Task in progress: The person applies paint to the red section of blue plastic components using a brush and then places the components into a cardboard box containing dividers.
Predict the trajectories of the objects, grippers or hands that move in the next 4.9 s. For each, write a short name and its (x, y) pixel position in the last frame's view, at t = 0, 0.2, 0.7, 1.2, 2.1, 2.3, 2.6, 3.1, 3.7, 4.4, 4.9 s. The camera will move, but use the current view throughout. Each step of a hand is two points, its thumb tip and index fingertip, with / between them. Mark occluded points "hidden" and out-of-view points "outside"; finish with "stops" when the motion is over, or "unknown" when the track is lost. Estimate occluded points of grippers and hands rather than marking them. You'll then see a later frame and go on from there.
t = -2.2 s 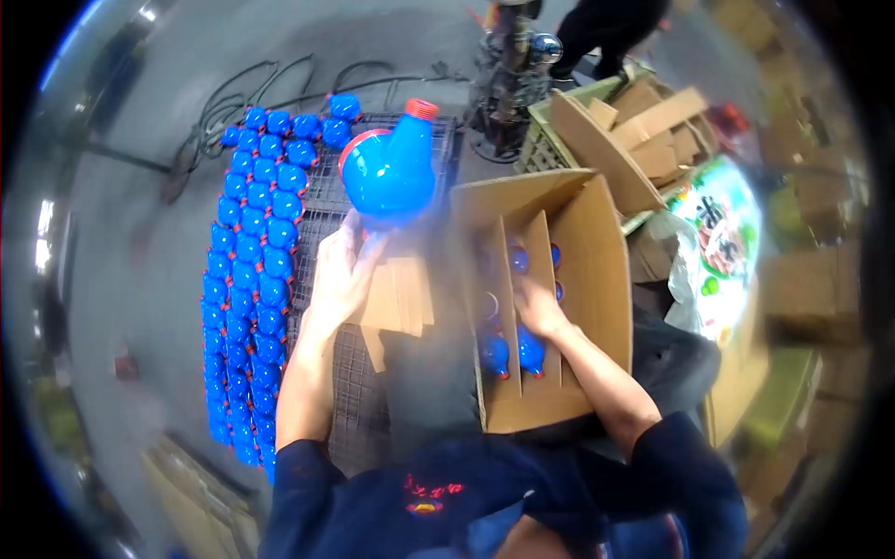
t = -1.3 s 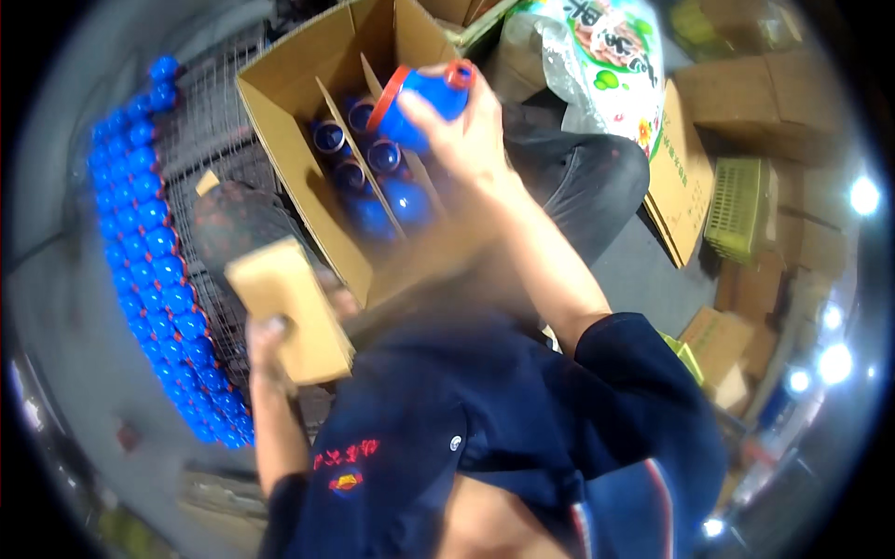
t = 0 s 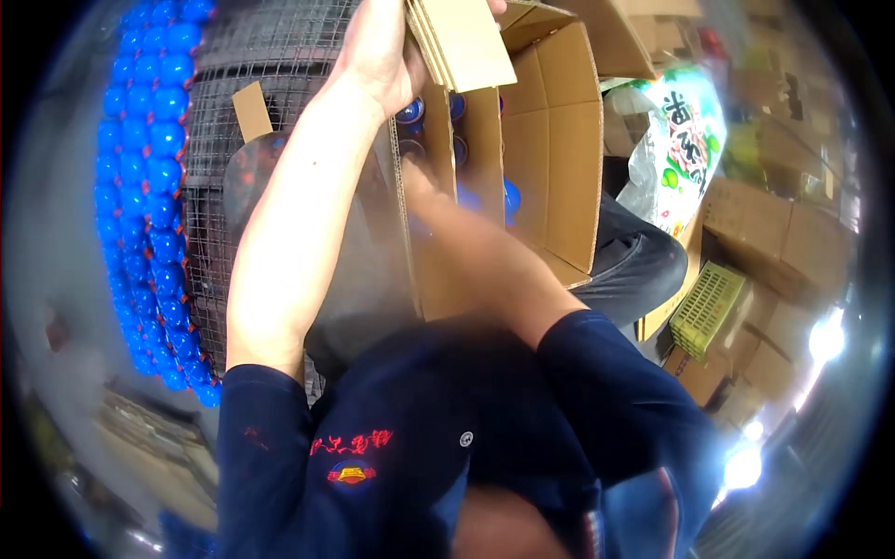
blue plastic component with red rims: hidden hidden hidden hidden (209, 399) (209, 399) (218, 384) (249, 388) (245, 386) (386, 273) (419, 108)
blue plastic component with red rims: hidden hidden hidden hidden hidden (193, 380) (193, 380) (193, 380) (193, 380) (252, 370) (200, 260)
thin stack of cardboard separators: (459, 42) (446, 65) (408, 55) (471, 76) outside (191, 294) (253, 385) (280, 389) (236, 380) (279, 396) (249, 352)
left hand: outside outside outside (477, 34)/(460, 17) outside (158, 273)/(177, 231) (235, 387)/(234, 405) (258, 389)/(273, 383) (220, 382)/(213, 385) (250, 371)/(266, 372) (247, 297)/(269, 287)
right hand: (397, 169)/(408, 152) (443, 77)/(433, 78) (474, 104)/(490, 86) (523, 48)/(504, 33) (498, 141)/(505, 132) (539, 90)/(538, 79) (547, 94)/(536, 69) (237, 370)/(227, 376) (216, 275)/(209, 339) (473, 185)/(364, 199) (408, 96)/(431, 85)

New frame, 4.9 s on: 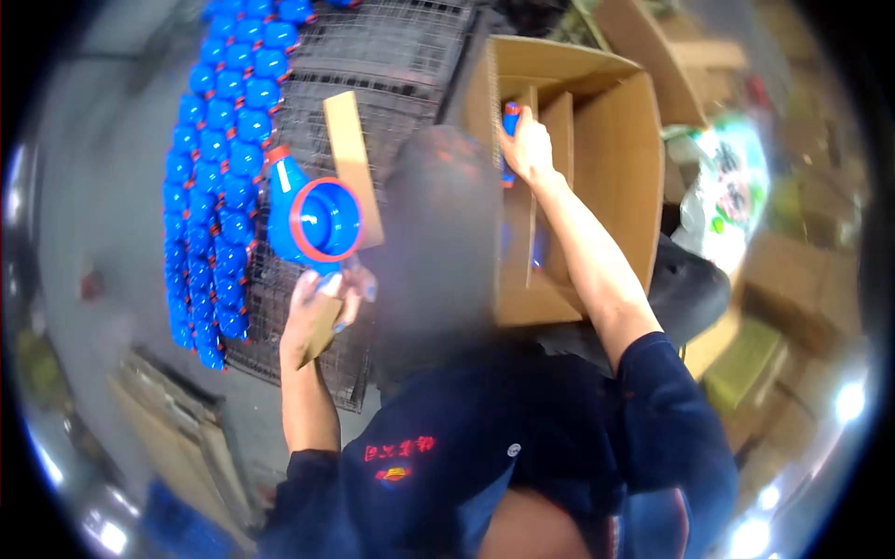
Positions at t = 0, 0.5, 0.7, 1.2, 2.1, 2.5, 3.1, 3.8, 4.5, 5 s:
blue plastic component with red rims: (510, 140) (505, 140) (505, 162) stops
blue plastic component with red rims: (313, 221) (331, 182) (402, 205) (629, 201) hidden hidden hidden (535, 176) stops
blue plastic component with red rims: (234, 321) (234, 321) (234, 321) (234, 321) (234, 321) (237, 319) (286, 348) (597, 332) (574, 192) (579, 189)
thin stack of cardboard separators: (320, 328) (310, 321) (346, 345) (418, 334) (305, 350) (282, 330) (336, 415) (422, 351) (517, 51) (525, 44)
left hand: (333, 275)/(355, 272) (333, 253)/(352, 269) (385, 279)/(401, 298) (403, 251)/(481, 255) (287, 334)/(268, 343) (265, 320)/(259, 331) (326, 370)/(344, 367) (450, 300)/(466, 319) outside outside
right hand: (501, 126)/(522, 121) (480, 164)/(490, 159) (528, 116)/(519, 106) (590, 212)/(627, 162) (530, 170)/(531, 164) (574, 151)/(582, 131) (286, 286)/(274, 295) (570, 249)/(510, 202) (553, 172)/(565, 165) (565, 94)/(569, 89)

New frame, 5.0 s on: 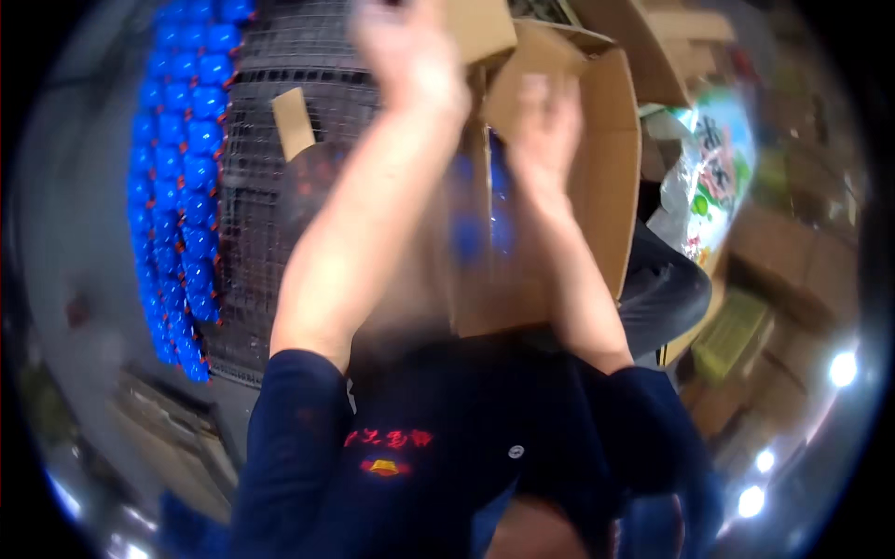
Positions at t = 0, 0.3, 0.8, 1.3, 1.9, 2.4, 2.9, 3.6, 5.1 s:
thin stack of cardboard separators: (478, 28) (467, 15) (538, 79) hidden hidden hidden hidden hidden hidden
thick stack of cardboard separators: hidden hidden hidden hidden hidden hidden (744, 140) hidden (804, 273)
green and white printed plastic bag: (702, 175) (702, 175) (702, 175) (702, 175) (717, 202) (707, 152) (735, 145) (735, 181) (739, 163)
left hand: outside outside outside outside (761, 247)/(756, 211) (777, 165)/(766, 154) (818, 178)/(803, 171) (788, 229)/(780, 213) (827, 195)/(814, 124)
right hand: (531, 81)/(537, 74) (436, 127)/(450, 123) (534, 105)/(545, 84) (682, 148)/(666, 123) (725, 275)/(729, 255) (700, 245)/(704, 238) (722, 145)/(727, 145) (700, 132)/(710, 133) (798, 276)/(812, 269)

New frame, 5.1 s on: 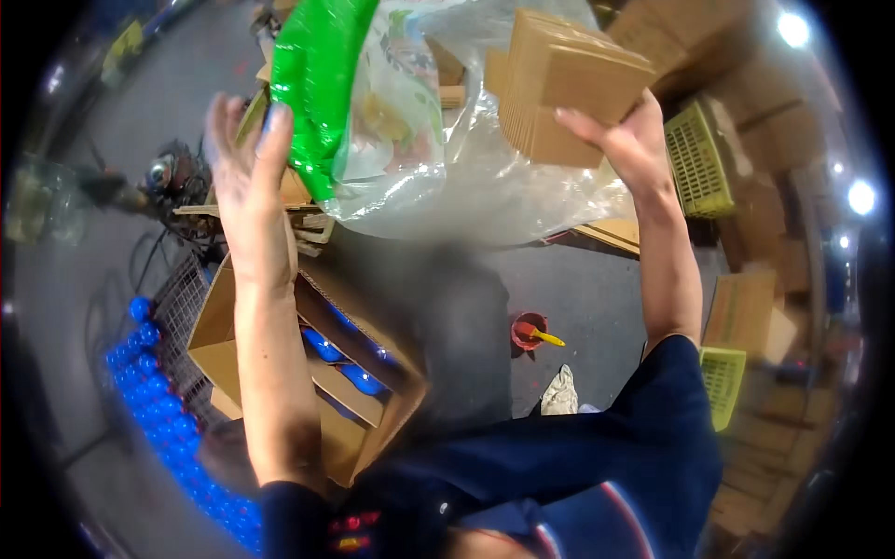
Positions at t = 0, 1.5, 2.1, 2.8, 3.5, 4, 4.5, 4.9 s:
blue plastic component with red rims: hidden (282, 534) (282, 534) (290, 518) (288, 529) (286, 511) (294, 504) (306, 459)
blue plastic component with red rims: hidden (263, 518) (263, 518) (263, 518) (263, 518) (302, 512) (357, 537) (342, 542)
thick stack of cardboard separators: (566, 91) (319, 491) (305, 498) (328, 520) (321, 535) (343, 518) (396, 526) (374, 557)
green and white printed plastic bag: (420, 119) (415, 204) stops
left hand: (286, 115)/(244, 91) (324, 498)/(314, 492) (319, 493)/(289, 510) (306, 532)/(313, 529) (294, 538)/(299, 528) (318, 523)/(326, 520) (369, 528)/(378, 536) (341, 547)/(349, 540)
right hand: (556, 116)/(576, 63) (309, 272)/(309, 242) (317, 262)/(320, 241) (274, 548)/(266, 551) (256, 517)/(270, 540) (247, 497)/(255, 516) (266, 490)/(265, 487) (298, 464)/(288, 430)

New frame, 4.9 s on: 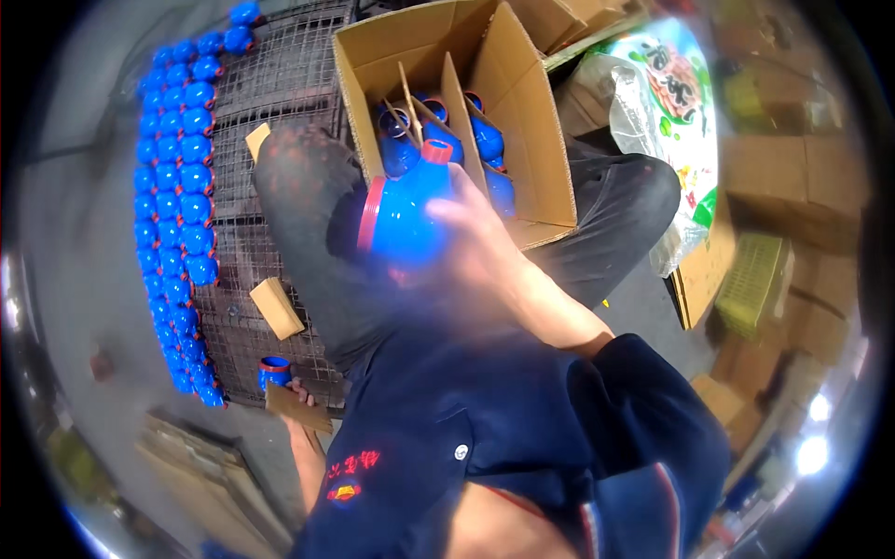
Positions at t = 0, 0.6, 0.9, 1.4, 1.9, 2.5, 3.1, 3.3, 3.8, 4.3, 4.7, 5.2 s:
blue plastic component with red rims: (408, 217) (460, 123) (446, 159) (485, 224) (529, 139) (564, 159) (559, 192) (555, 203) (554, 207) (567, 206) (561, 201) (553, 190)
blue plastic component with red rims: (275, 373) (217, 243) (226, 254) hidden hidden hidden hidden hidden hidden hidden hidden hidden
thick stack of cardboard separators: (298, 408) (252, 326) (248, 298) (433, 378) (520, 285) (570, 274) (575, 306) (578, 304) (589, 294) (599, 296) (582, 292) (589, 300)
small dark paint-stained can: hidden hidden hidden hidden hidden (530, 364) (601, 306) (603, 298) (601, 294) (602, 294) (566, 321) (542, 333)
left hand: (269, 378)/(284, 375) (233, 269)/(248, 268) (237, 258)/(242, 265) (469, 285)/(473, 236) (559, 235)/(559, 207) (620, 215)/(594, 212) (610, 231)/(593, 237) (604, 232)/(588, 239) (612, 230)/(585, 237) (622, 231)/(596, 248) (609, 226)/(593, 232) (621, 224)/(600, 218)
right hand: (431, 204)/(421, 169) (488, 95)/(485, 81) (457, 154)/(463, 125) (578, 265)/(581, 205) (568, 362)/(565, 361) (514, 374)/(510, 375) (583, 317)/(589, 321) (589, 308)/(598, 312) (595, 304)/(596, 310) (597, 300)/(597, 303) (552, 337)/(556, 337) (591, 285)/(591, 289)

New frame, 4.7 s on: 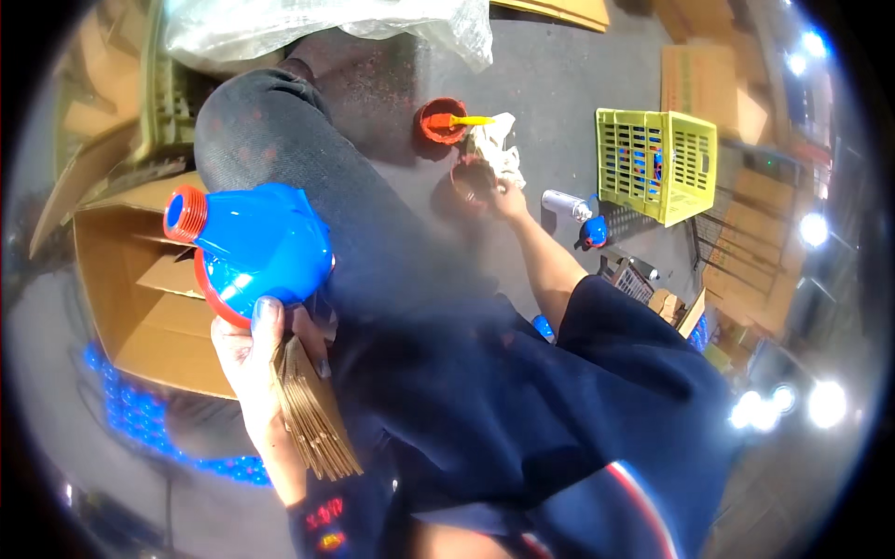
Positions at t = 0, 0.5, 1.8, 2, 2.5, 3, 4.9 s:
blue plastic component with red rims: (260, 252) (242, 273) (288, 208) (270, 218) (309, 224) (247, 161) (182, 242)
blue plastic component with red rims: hidden hidden hidden hidden hidden (212, 498) (156, 396)
thick stack of cardboard separators: (316, 411) (318, 432) (401, 328) (389, 343) (400, 418) (251, 511) (305, 435)
yellow-handled paintbrush: (459, 122) (452, 118) (564, 179) (507, 123) hidden hidden hidden
small dark paint-stained can: (474, 183) (466, 222) (466, 222) (466, 222) (466, 222) hidden hidden
left hand: (265, 295)/(282, 287) (254, 307)/(264, 274) (349, 258)/(332, 227) (330, 266)/(316, 250) (362, 323)/(317, 256) (196, 511)/(183, 485) (267, 430)/(275, 439)
right hand: (491, 190)/(497, 181) (465, 115)/(472, 113) (596, 168)/(577, 157) (533, 124)/(519, 123) (469, 209)/(402, 104) (243, 78)/(189, 127) (130, 292)/(149, 327)

